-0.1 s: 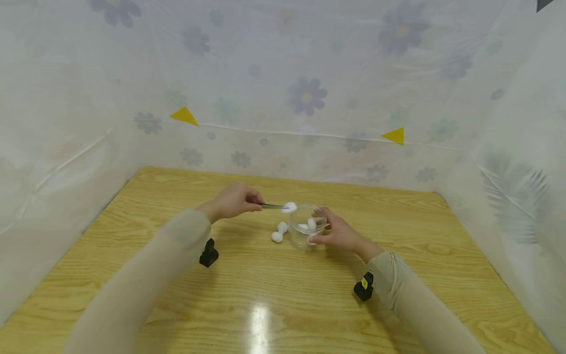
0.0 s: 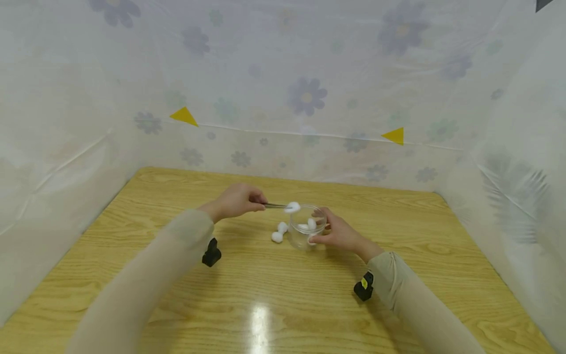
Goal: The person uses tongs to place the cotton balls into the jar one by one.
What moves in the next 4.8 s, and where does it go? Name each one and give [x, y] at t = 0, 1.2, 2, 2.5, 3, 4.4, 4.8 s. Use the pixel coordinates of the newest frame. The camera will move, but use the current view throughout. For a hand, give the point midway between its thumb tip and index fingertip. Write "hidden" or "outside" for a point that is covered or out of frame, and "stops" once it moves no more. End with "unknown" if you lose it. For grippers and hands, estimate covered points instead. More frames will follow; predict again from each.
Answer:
metal tweezers: [275, 206] [292, 209] [289, 210] [272, 212] [258, 217] [262, 232] [261, 234]
white cotton ball: [293, 207] [310, 211] [301, 240] stops
left hand: [269, 208] [287, 211] [283, 212] [266, 214] [254, 219] [256, 234] [256, 236]

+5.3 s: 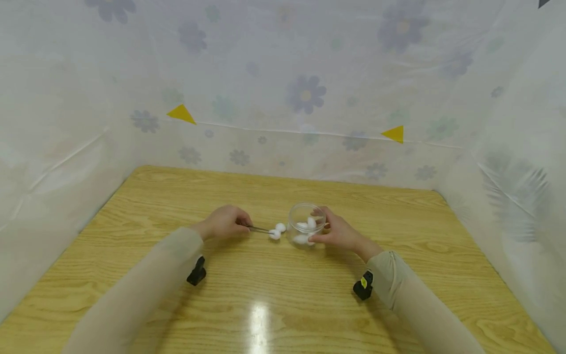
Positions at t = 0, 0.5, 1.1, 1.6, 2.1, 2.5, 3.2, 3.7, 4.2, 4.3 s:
metal tweezers: [258, 229] [258, 220] [257, 212] [260, 207] [265, 205] [272, 204] [285, 205] [290, 208] [284, 207] [280, 207]
white cotton ball: [274, 235] [275, 224] [275, 214] [277, 208] [283, 206] [290, 206] [303, 207] [308, 210] [292, 233] [292, 233]
left hand: [254, 231] [253, 223] [251, 215] [254, 210] [259, 207] [266, 206] [279, 208] [284, 210] [279, 209] [275, 209]

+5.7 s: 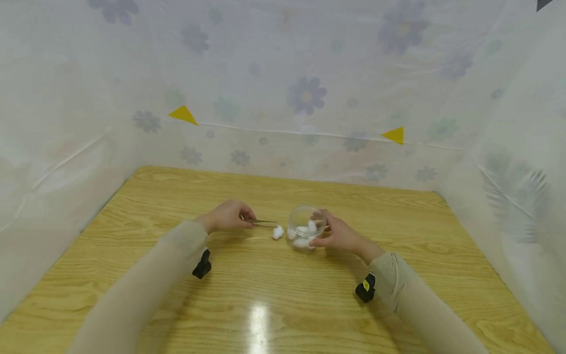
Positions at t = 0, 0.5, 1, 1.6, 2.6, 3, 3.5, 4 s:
metal tweezers: [263, 223] [263, 229] [261, 230] [258, 226] [257, 215] [259, 212] [263, 206] [273, 204]
white cotton ball: [278, 232] [278, 232] [277, 233] [274, 229] [275, 216] [276, 213] [280, 207] [291, 205]
left hand: [256, 226] [258, 231] [256, 232] [252, 227] [252, 218] [253, 214] [257, 209] [267, 207]

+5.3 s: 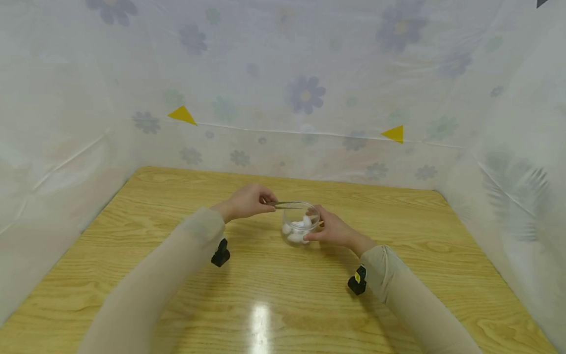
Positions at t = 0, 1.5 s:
metal tweezers: [285, 205] [266, 210]
left hand: [280, 208] [266, 221]

